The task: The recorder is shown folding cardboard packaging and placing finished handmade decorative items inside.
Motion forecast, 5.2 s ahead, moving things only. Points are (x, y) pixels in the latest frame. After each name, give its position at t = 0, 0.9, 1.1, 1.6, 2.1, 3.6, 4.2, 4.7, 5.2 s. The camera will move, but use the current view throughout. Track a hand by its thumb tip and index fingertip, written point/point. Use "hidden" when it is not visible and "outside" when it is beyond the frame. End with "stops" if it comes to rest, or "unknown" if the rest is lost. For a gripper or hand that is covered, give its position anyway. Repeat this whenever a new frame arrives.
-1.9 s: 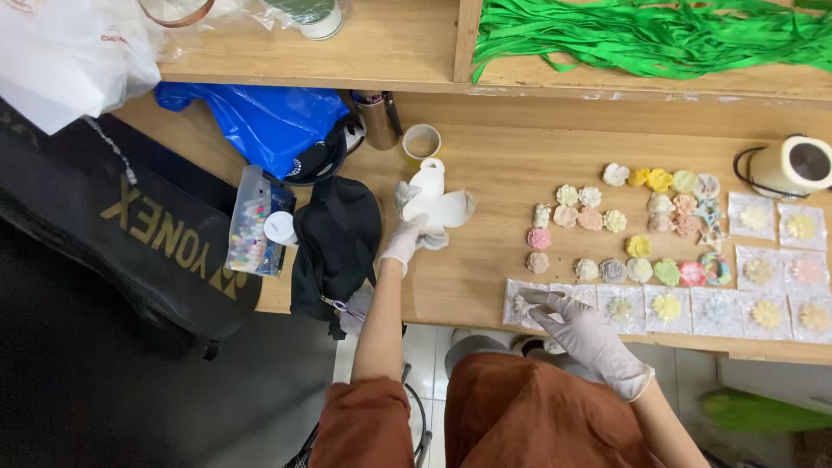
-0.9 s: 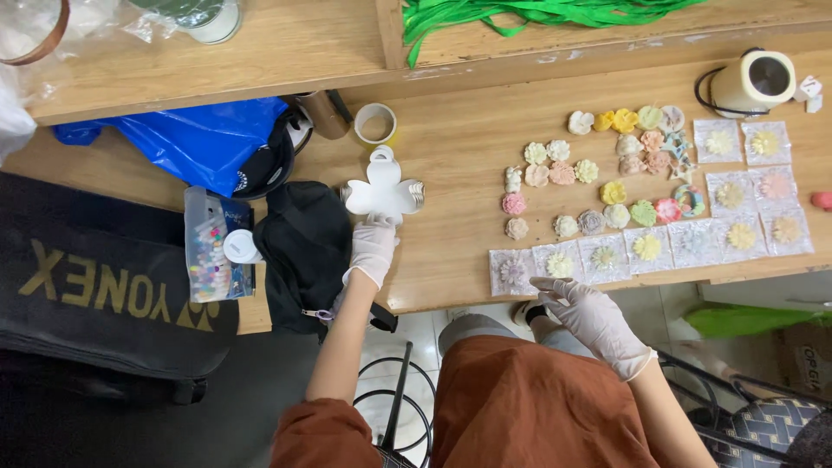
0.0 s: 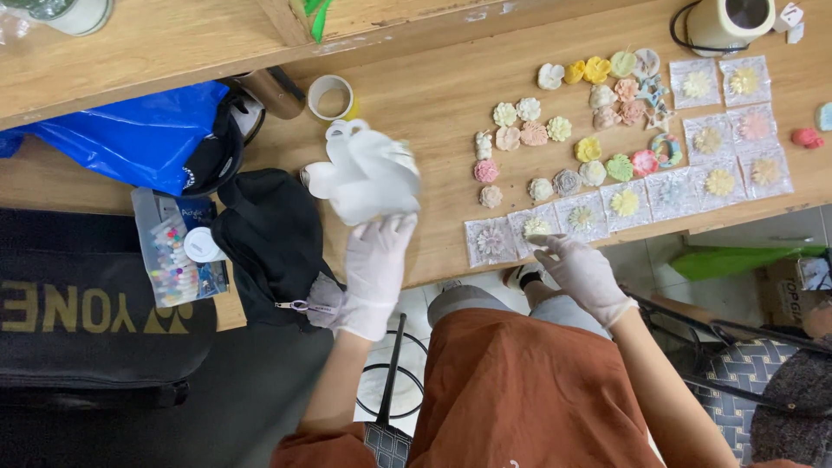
petal-fold cardboard gift box: (374, 182) (413, 243) (413, 245) (407, 250) (429, 248) (426, 244) (424, 242) (420, 236) (422, 235)
wrapped grey-lilac flower: (490, 242) (486, 252) (485, 256) (483, 250) (427, 241) (418, 249) (421, 240) (415, 237) hidden
left hand: (401, 240)/(413, 216) (434, 293)/(424, 268) (435, 297)/(420, 278) (407, 285)/(396, 288) (404, 270)/(398, 275) (397, 255)/(388, 257) (403, 251)/(392, 246) (406, 242)/(390, 228) (429, 253)/(417, 217)
right hand: (536, 256)/(530, 237) (486, 245)/(491, 230) (485, 247)/(491, 236) (487, 246)/(478, 234) (442, 243)/(437, 231) (437, 280)/(427, 257) (446, 240)/(457, 238) (440, 235)/(464, 218) (431, 241)/(443, 230)

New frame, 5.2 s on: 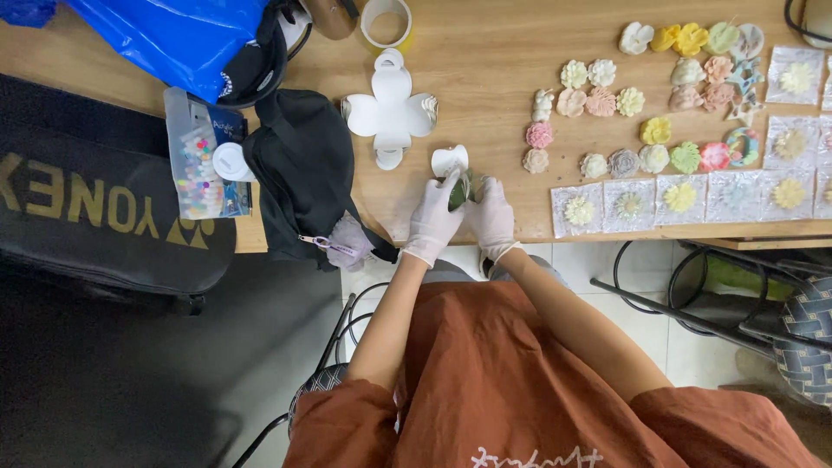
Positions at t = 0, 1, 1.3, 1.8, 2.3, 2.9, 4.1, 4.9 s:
petal-fold cardboard gift box: (456, 186) (466, 196) (466, 196) (465, 192) (465, 195) (464, 195) (471, 194) (475, 195)
left hand: (461, 206)/(456, 166) (455, 200)/(455, 199) (451, 201)/(454, 199) (454, 198)/(452, 199) (448, 213)/(424, 183) (445, 193)/(436, 193) (465, 209)/(454, 167) (467, 199)/(464, 190)
right hand: (465, 195)/(480, 184) (480, 203)/(471, 172) (485, 209)/(498, 179) (474, 203)/(469, 182) (475, 201)/(472, 190) (476, 201)/(472, 189) (478, 201)/(478, 188) (484, 195)/(485, 195)

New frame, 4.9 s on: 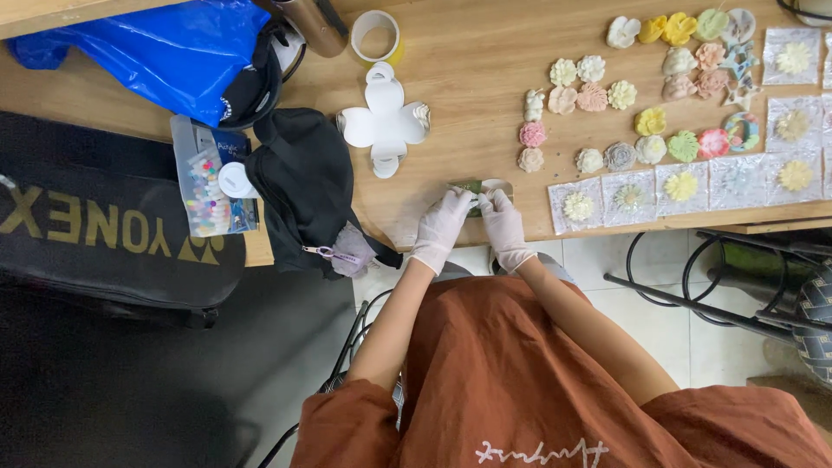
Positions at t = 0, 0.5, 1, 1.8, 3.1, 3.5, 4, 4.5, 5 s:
petal-fold cardboard gift box: (472, 198) (469, 197) (468, 209) (466, 200) (466, 198) (467, 201) (470, 200) (462, 207) (472, 145)
left hand: (464, 203)/(461, 193) (457, 202)/(456, 186) (442, 236)/(421, 218) (426, 207)/(429, 219) (462, 211)/(446, 184) (464, 211)/(450, 186) (459, 212)/(463, 199) (461, 223)/(441, 195) (417, 244)/(392, 226)
right hand: (481, 198)/(482, 197) (481, 198)/(491, 195) (471, 187)/(464, 167) (474, 205)/(477, 198) (476, 206)/(478, 197) (479, 202)/(483, 203) (483, 205)/(483, 201) (472, 213)/(476, 199) (485, 143)/(485, 135)

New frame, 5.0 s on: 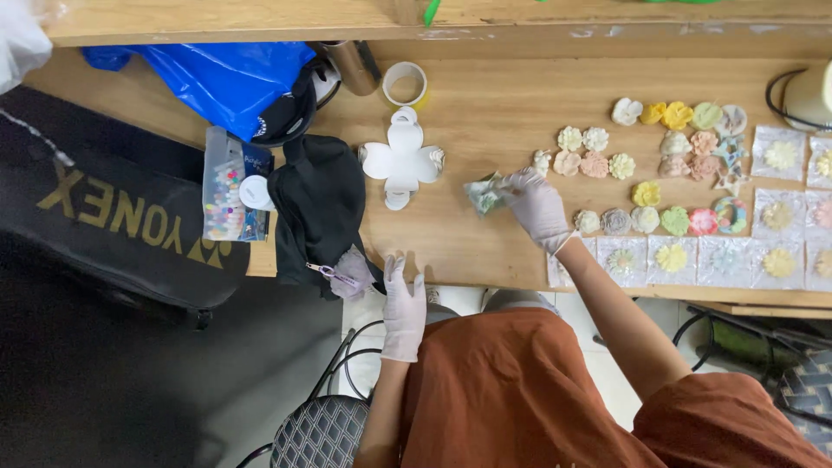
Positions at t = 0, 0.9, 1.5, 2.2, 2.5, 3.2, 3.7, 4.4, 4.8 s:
petal-fold cardboard gift box: (486, 194) (468, 93) (483, 98) stops
petal-fold cardboard gift box: (402, 161) (402, 161) (402, 161) (415, 152) (466, 183) (480, 250) (480, 250) (475, 243) (474, 239)
wrapped cream flower: (562, 266) (562, 266) (562, 266) (562, 266) (562, 266) (585, 285) (556, 288) (528, 257) (476, 235)
left hand: (421, 278)/(401, 258) (402, 298)/(385, 290) (431, 214)/(424, 188) (420, 188)/(421, 184) (459, 243)/(488, 226) (534, 318)/(533, 294) (544, 290)/(531, 283) (497, 288)/(493, 283) (451, 297)/(450, 291)
right hand: (501, 195)/(501, 188) (472, 83)/(477, 77) (511, 221)/(509, 212) (593, 291)/(595, 288) (590, 282)/(613, 283) (585, 284)/(614, 283) (583, 298)/(600, 300) (545, 262)/(545, 255) (476, 236)/(478, 225)

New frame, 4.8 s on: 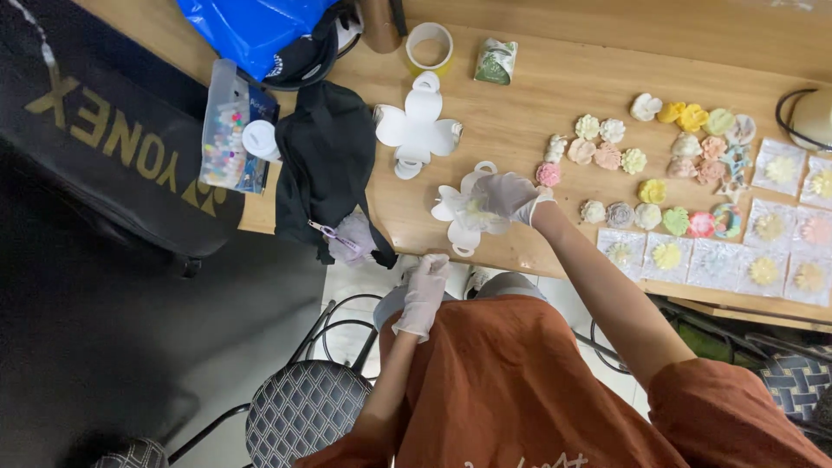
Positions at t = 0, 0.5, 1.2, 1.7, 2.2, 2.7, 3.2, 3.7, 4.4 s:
left hand: (445, 266)/(444, 260) (446, 269)/(446, 262) (457, 267)/(456, 261) (478, 256)/(479, 257) (440, 221)/(433, 223) (452, 224)/(440, 217) (462, 224)/(444, 210) (476, 237)/(466, 198) (474, 219)/(472, 205)
right hand: (477, 204)/(479, 194) (473, 199)/(466, 178) (471, 244)/(472, 208) (496, 186)/(498, 170) (508, 224)/(517, 223) (489, 217)/(503, 217) (487, 217)/(501, 209) (479, 234)/(489, 205) (488, 218)/(485, 208)

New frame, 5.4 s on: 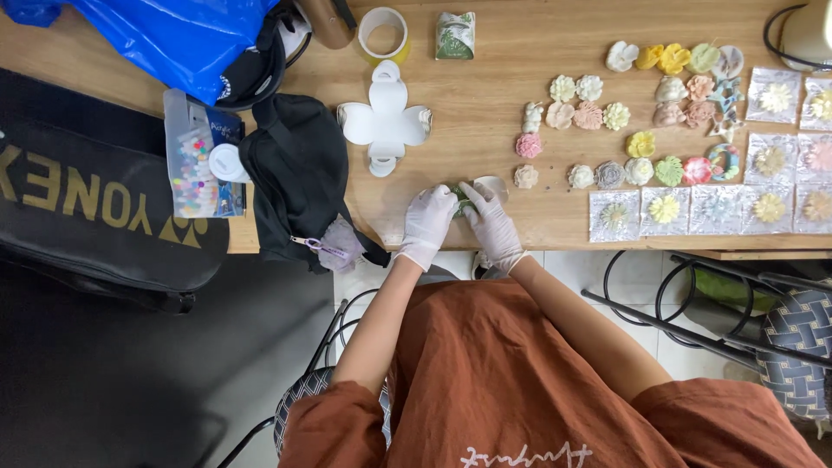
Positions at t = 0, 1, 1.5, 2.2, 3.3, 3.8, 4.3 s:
petal-fold cardboard gift box: (463, 199) (459, 201) (462, 199) (456, 208) (454, 214) (459, 216) (465, 214)
left hand: (452, 205)/(449, 207) (450, 219)/(446, 188) (457, 215)/(456, 186) (441, 237)/(416, 204) (426, 211)/(420, 200) (449, 220)/(444, 203) (459, 222)/(455, 199)
right hand: (465, 211)/(464, 184) (468, 204)/(463, 186) (475, 199)/(474, 180) (454, 218)/(449, 187) (470, 220)/(471, 201) (470, 221)/(472, 205) (478, 213)/(482, 218)

